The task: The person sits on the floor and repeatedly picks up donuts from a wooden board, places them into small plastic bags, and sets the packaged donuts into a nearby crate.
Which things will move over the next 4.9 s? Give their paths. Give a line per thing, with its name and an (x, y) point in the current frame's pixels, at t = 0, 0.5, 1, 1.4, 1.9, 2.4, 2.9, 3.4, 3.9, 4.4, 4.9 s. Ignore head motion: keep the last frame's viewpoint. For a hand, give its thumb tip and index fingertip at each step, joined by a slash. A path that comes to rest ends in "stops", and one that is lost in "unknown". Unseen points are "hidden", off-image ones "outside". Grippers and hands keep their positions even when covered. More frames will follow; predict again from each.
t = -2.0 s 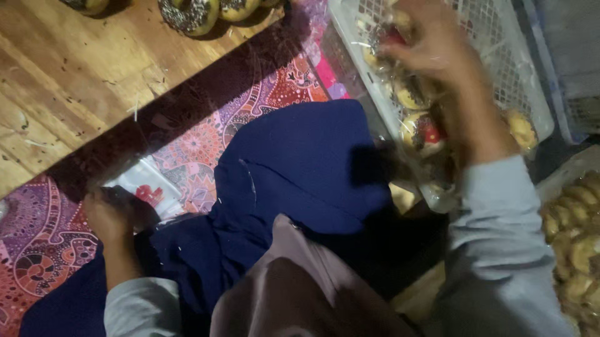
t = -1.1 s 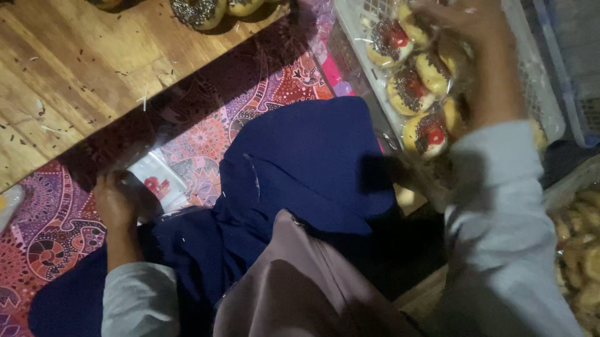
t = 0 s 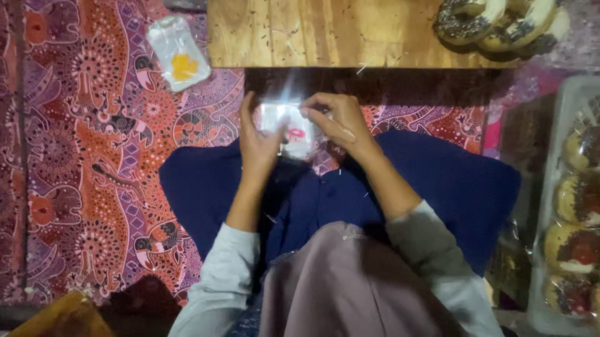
chocolate sprinkle and cream donut: (469, 19) (469, 19) (469, 19) (455, 26) (335, 78) (322, 76) (213, 211) (211, 237) (210, 237) (184, 214) (216, 203)
clear plastic bag with red logo: (289, 129) (298, 108) (365, 74) (354, 49) (340, 59) (309, 79) (183, 222) (175, 249) (179, 247) (151, 222) (199, 206)
left hand: (283, 118)/(269, 103) (285, 97)/(282, 92) (330, 79)/(330, 57) (294, 51)/(319, 44) (284, 71)/(309, 39) (345, 134)/(346, 114) (207, 195)/(214, 189) (212, 199)/(217, 192) (217, 198)/(225, 192) (213, 200)/(213, 190) (214, 184)/(224, 178)
right hand: (304, 110)/(305, 103) (326, 104)/(329, 87) (348, 115)/(349, 96) (445, 63)/(479, 3) (332, 114)/(369, 64) (330, 105)/(351, 63) (238, 194)/(239, 181) (214, 211)/(193, 197) (232, 205)/(211, 191) (274, 191)/(266, 159) (253, 163)/(244, 165)

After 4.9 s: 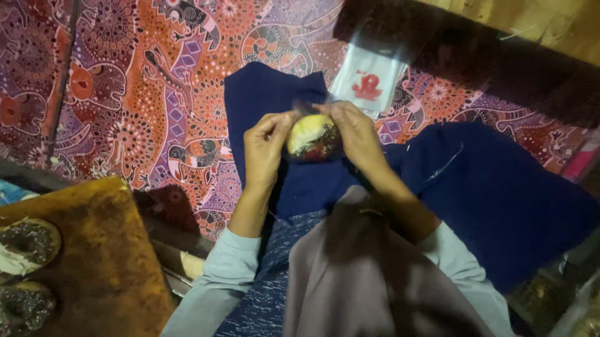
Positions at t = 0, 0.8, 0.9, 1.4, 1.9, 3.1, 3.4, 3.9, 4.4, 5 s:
chocolate sprinkle and cream donut: (312, 138) (307, 115) (304, 146) (424, 92) (438, 107) stops
chocolate sprinkle and cream donut: hidden hidden hidden hidden hidden outside (529, 8) outside (358, 77) (295, 159)
clear plastic bag with red logo: (312, 134) (307, 115) (305, 146) (422, 91) (438, 107) stops
clear plastic bag with red logo: hidden hidden hidden (373, 89) (372, 81) outside outside outside (355, 80) (298, 157)
left hand: (286, 118)/(296, 116) (260, 118)/(262, 131) (267, 138)/(269, 151) (369, 75)/(365, 64) (380, 85)/(378, 71) outside outside (450, 57)/(414, 22) (355, 116)/(363, 102) (286, 129)/(290, 121)
right hand: (337, 109)/(320, 109) (329, 91)/(342, 108) (319, 117)/(334, 131) (432, 88)/(432, 85) (389, 77)/(398, 70) outside (466, 55)/outside (436, 48)/outside (368, 106)/(371, 73) (295, 136)/(285, 122)

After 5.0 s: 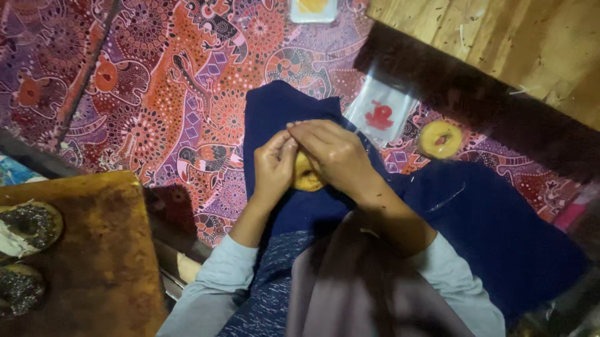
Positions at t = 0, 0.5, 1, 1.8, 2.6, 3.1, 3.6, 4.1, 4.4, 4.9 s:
chocolate sprinkle and cream donut: (307, 170) (333, 156) (331, 135) (420, 123) (436, 139) stops
chocolate sprinkle and cream donut: hidden hidden hidden hidden hidden outside outside outside outside (404, 14)
clear plastic bag with red logo: (307, 168) (331, 154) (330, 135) (416, 123) (436, 139) stops
clear plastic bag with red logo: hidden hidden hidden (377, 106) (387, 97) (396, 69) outside outside outside outside
left hand: (295, 138)/(300, 130) (303, 149)/(301, 140) (302, 139)/(303, 144) (373, 108)/(373, 98) (372, 75)/(368, 42) (384, 37)/(386, 29) outside outside outside outside
right hand: (306, 147)/(298, 131) (336, 166)/(334, 134) (374, 112)/(364, 126) (439, 104)/(447, 96) (404, 99)/(407, 86) (427, 51)/(433, 28) (384, 9)/outside outside (369, 18)/outside (382, 55)/(443, 1)

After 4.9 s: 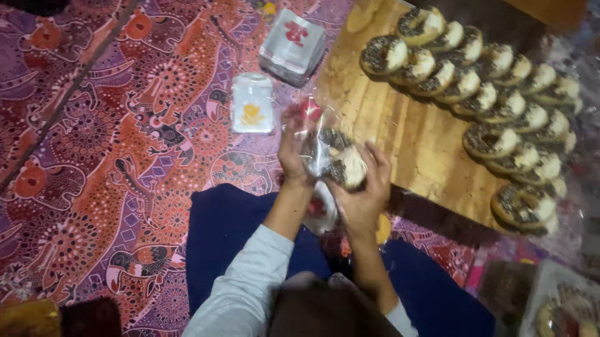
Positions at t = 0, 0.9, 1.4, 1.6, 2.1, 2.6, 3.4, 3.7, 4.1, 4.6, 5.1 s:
chocolate sprinkle and cream donut: (371, 229) (371, 229) (371, 229) (371, 229) (371, 229) (371, 229) (371, 229) (369, 226) (367, 221) (364, 217) (383, 214)
chocolate sprinkle and cream donut: (381, 227) (381, 227) (381, 227) (381, 227) (381, 227) (381, 227) (381, 227) (381, 227) (372, 221) (364, 215) (375, 211)
chocolate sprinkle and cream donut: (339, 159) (378, 179) (333, 226) (300, 251) (257, 290) (269, 257) (274, 257) (279, 243) (378, 222) (365, 213) (365, 206)
clear plastic bag with red logo: (370, 229) (370, 229) (370, 229) (370, 229) (370, 229) (370, 229) (370, 229) (369, 226) (367, 222) (365, 217) (384, 214)
clear plastic bag with red logo: (381, 227) (381, 227) (381, 227) (381, 227) (381, 227) (381, 227) (381, 227) (381, 227) (372, 221) (364, 215) (375, 211)
clear plastic bag with red logo: (313, 131) (372, 169) (327, 216) (297, 242) (259, 276) (267, 243) (269, 251) (272, 238) (372, 219) (358, 212) (357, 205)
left hand: (287, 119)/(293, 106) (377, 225)/(340, 190) (332, 256)/(337, 239) (275, 247)/(280, 241) (240, 249)/(244, 241) (254, 269)/(251, 253) (241, 253)/(241, 266) (258, 259)/(256, 269) (352, 219)/(344, 212) (359, 208)/(342, 201) (351, 189)/(346, 190)
right hand: (327, 176)/(363, 146) (368, 187)/(398, 163) (331, 234)/(339, 196) (303, 249)/(307, 226) (255, 264)/(246, 248) (281, 261)/(279, 231) (291, 233)/(299, 244) (300, 231)/(304, 229) (382, 214)/(385, 215) (373, 203)/(374, 203) (399, 191)/(395, 199)

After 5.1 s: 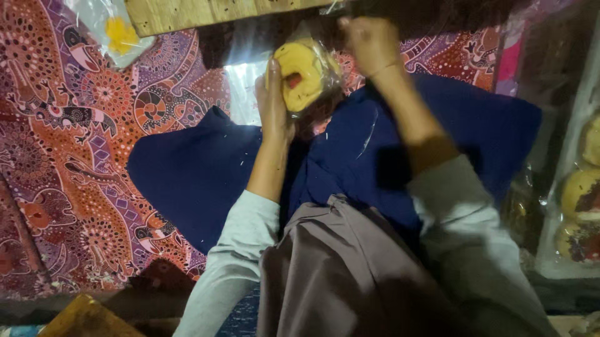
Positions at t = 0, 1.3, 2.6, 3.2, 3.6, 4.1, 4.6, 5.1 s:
chocolate sprinkle and cream donut: (317, 73) (294, 95) (590, 78) hidden hidden hidden hidden hidden
chocolate sprinkle and cream donut: (307, 74) (293, 93) outside hidden hidden hidden hidden hidden
chocolate sprinkle and cream donut: (297, 75) (285, 91) (582, 69) hidden hidden hidden hidden hidden
clear plastic bag with red logo: (317, 73) (294, 95) (593, 78) hidden hidden hidden hidden hidden
clear plastic bag with red logo: (307, 74) (293, 93) outside hidden hidden hidden hidden hidden
clear plastic bag with red logo: (300, 75) (287, 91) (577, 66) hidden hidden hidden hidden hidden
clear plastic bag with red logo: hidden hidden hidden (277, 92) (277, 92) (283, 86) (304, 12) outside
left hand: (272, 63)/(281, 63) (271, 82)/(265, 98) (472, 53)/(484, 56) (248, 86)/(238, 75) (260, 76)/(258, 72) (254, 70)/(234, 44) (298, 13)/outside outside
right hand: (347, 16)/(354, 30) (313, 84)/(310, 74) outside (536, 121)/(549, 107) (377, 93)/(385, 63) (292, 76)/(286, 60) (316, 62)/(305, 25) outside

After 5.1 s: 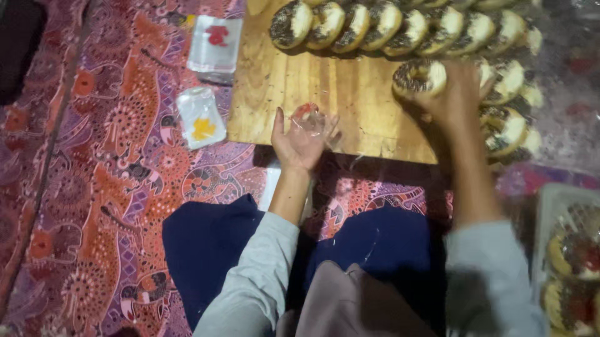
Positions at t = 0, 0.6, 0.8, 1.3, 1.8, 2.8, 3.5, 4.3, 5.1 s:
chocolate sprinkle and cream donut: (419, 80) (339, 188) (321, 190) (317, 198) (327, 215) (291, 194) (366, 116) (357, 139) (300, 180)
clear plastic bag with red logo: (311, 126) (289, 116) (294, 125) (299, 135) (286, 134) (287, 140) (286, 143) (312, 156) (303, 151)
left hand: (277, 107)/(301, 105) (257, 122)/(267, 112) (258, 134)/(271, 121) (261, 148)/(269, 135) (251, 146)/(258, 135) (262, 157)/(265, 147) (255, 162)/(263, 153) (292, 179)/(294, 162) (263, 149)/(271, 135)
right hand: (404, 102)/(441, 60) (325, 196)/(357, 162) (314, 197)/(344, 168) (307, 205)/(336, 178) (311, 217)/(339, 191) (294, 214)/(310, 184) (354, 133)/(388, 108) (293, 199)/(285, 175) (310, 195)/(331, 162)

